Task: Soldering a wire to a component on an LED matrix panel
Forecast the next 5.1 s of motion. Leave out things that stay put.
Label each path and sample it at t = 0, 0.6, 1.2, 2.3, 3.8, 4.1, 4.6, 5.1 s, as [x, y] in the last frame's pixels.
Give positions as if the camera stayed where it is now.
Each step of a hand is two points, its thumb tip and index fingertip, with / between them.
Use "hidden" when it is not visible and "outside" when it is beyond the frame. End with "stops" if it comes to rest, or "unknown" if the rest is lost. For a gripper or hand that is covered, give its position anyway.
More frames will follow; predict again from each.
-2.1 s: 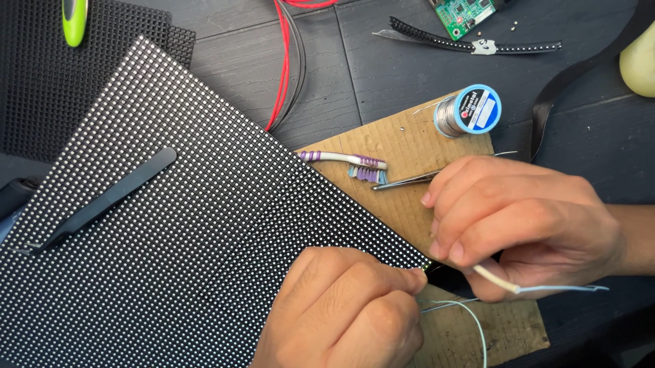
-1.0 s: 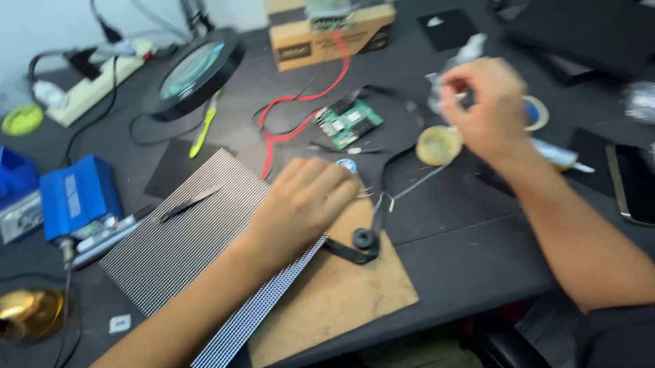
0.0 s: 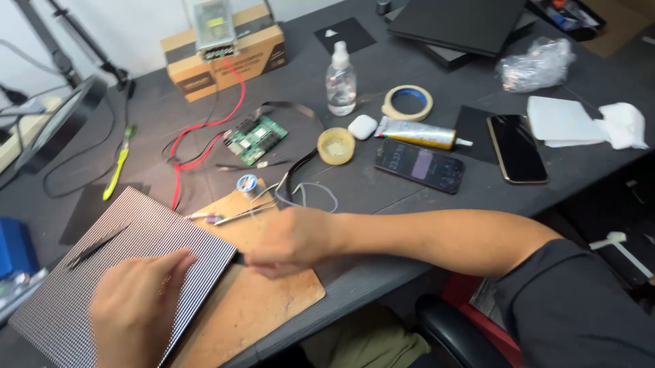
small black magnifier loupe: [269, 246] [272, 245] [269, 244] [266, 247] [259, 245] [252, 252] [251, 259] [250, 264]
black curved tweezers: [97, 246] [97, 246] [97, 246] [148, 263] stops
left hand: [188, 259]/[184, 257] outside/[46, 361] [10, 339]/[10, 322] [123, 285]/[119, 275] [211, 278]/[209, 284] [213, 279]/[209, 281] [206, 283]/[202, 282] [207, 282]/[201, 282]
right hand: [255, 266]/[264, 259] [243, 244]/[243, 230] [238, 234]/[240, 226] [241, 270]/[231, 244] [238, 265]/[229, 244] [238, 266]/[219, 252] [241, 277]/[227, 248] [227, 281]/[213, 270]

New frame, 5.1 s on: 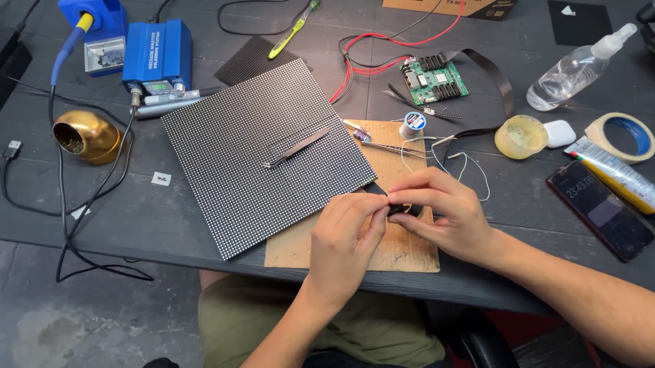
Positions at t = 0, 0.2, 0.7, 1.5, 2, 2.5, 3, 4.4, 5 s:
small black magnifier loupe: [399, 209] [402, 210] [401, 205] [390, 209] stops
left hand: [385, 204]/[389, 203] [387, 207]/[390, 204] [385, 208]/[388, 205] [379, 212]/[378, 212] [373, 211]/[371, 212] [373, 211]/[374, 215] [370, 212]/[370, 217] stops

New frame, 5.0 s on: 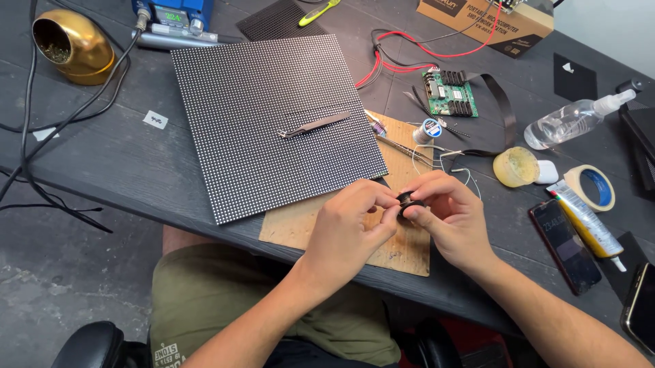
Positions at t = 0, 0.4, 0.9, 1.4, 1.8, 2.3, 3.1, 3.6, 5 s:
small black magnifier loupe: [409, 202] [406, 207] [410, 204] [409, 206] [410, 205] [405, 206] [407, 205] [407, 204] [375, 180]
left hand: [396, 205]/[394, 212] [392, 204]/[393, 207] [397, 205]/[394, 209] [392, 203]/[393, 208] [395, 203]/[395, 207] [389, 202]/[388, 208] [388, 206]/[386, 211] [382, 208]/[379, 204] [338, 256]/[336, 258]
right hand: [403, 210]/[411, 199] [406, 210]/[401, 196] [408, 205]/[411, 196] [401, 212]/[402, 191] [408, 205]/[409, 194] [400, 211]/[404, 190] [404, 206]/[406, 195] [406, 204]/[407, 192] [378, 174]/[374, 155]

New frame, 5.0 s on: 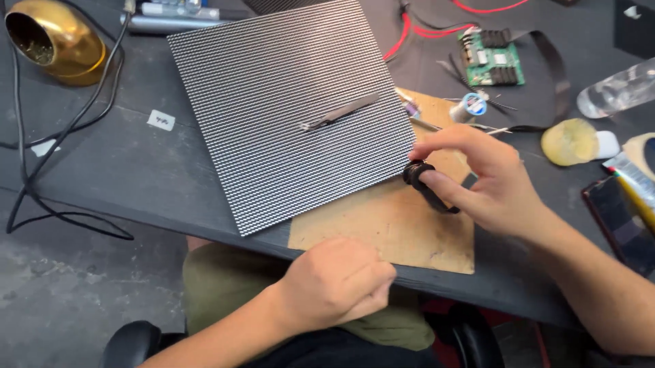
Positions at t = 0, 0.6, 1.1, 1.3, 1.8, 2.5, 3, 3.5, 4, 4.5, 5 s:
small black magnifier loupe: [418, 174] [377, 162] [377, 167] [377, 169] [377, 172] [378, 170] [380, 178] stops
blue spool of solder: [469, 107] [469, 107] [469, 107] [469, 107] [469, 107] [469, 107] [470, 109] [488, 130] [434, 261] [409, 247] [411, 237]
left hand: [386, 272]/[384, 274] [379, 261]/[372, 269] [372, 246]/[375, 258] [377, 246]/[378, 255] [380, 247]/[382, 256] [385, 250]/[384, 259] [395, 269]/[393, 267] [399, 284]/[396, 260] [71, 47]/outside outside unknown
right hand: [427, 174]/[422, 151] [384, 155]/[374, 131] [378, 173]/[370, 139] [377, 175]/[370, 140] [385, 166]/[376, 142] [387, 173]/[377, 144] [471, 126]/[470, 92] [503, 141]/[496, 120] [448, 307]/[440, 278] [423, 279]/[419, 258] [423, 272]/[419, 246]

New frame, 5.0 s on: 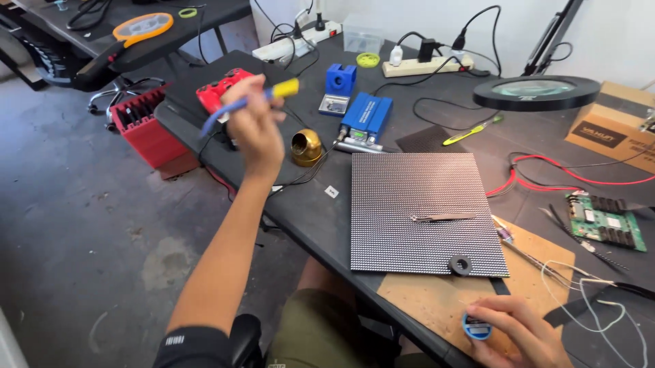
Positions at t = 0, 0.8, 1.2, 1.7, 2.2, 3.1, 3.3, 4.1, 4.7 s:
blue spool of solder: [476, 325] [471, 318] [471, 314] [472, 285] stops
blue and yellow soldering iron: [274, 92] [278, 136] [264, 138] [394, 228] [409, 254] [422, 277] [424, 276] [422, 283] [423, 282]
left hand: [253, 93]/[261, 85] [269, 118]/[268, 123] [255, 121]/[254, 126] [382, 222]/[379, 210] [391, 256]/[398, 253] [410, 284]/[418, 278] [413, 285]/[419, 277] [407, 290]/[418, 283] [410, 291]/[419, 283]
right hand: [473, 338]/[471, 309] [467, 325]/[465, 305] [468, 325]/[469, 299] [466, 292]/[469, 272] [466, 296]/[471, 274] [470, 305]/[473, 282] stops

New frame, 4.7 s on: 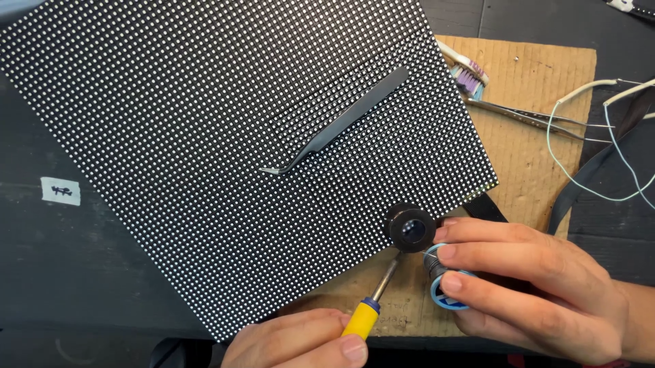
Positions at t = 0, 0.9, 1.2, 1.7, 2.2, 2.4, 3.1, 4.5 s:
blue spool of solder: [447, 276] [451, 281] [450, 281] [453, 281] [451, 280] [452, 280] [454, 281] [633, 190]
blue and yellow soldering iron: [360, 323] [364, 327] [362, 326] [365, 329] [365, 326] [367, 325] [369, 326] outside
left hand: [344, 364]/[354, 343] [349, 366]/[357, 346] [345, 366]/[356, 347] [346, 365]/[357, 347] [346, 366]/[357, 348] [346, 365]/[357, 346] [349, 363]/[358, 344] outside
right hand: [461, 312]/[455, 280] [468, 319]/[460, 283] [467, 319]/[460, 282] [467, 314]/[461, 281] [467, 315]/[459, 279] [467, 316]/[460, 278] [470, 318]/[459, 281] [595, 207]/outside

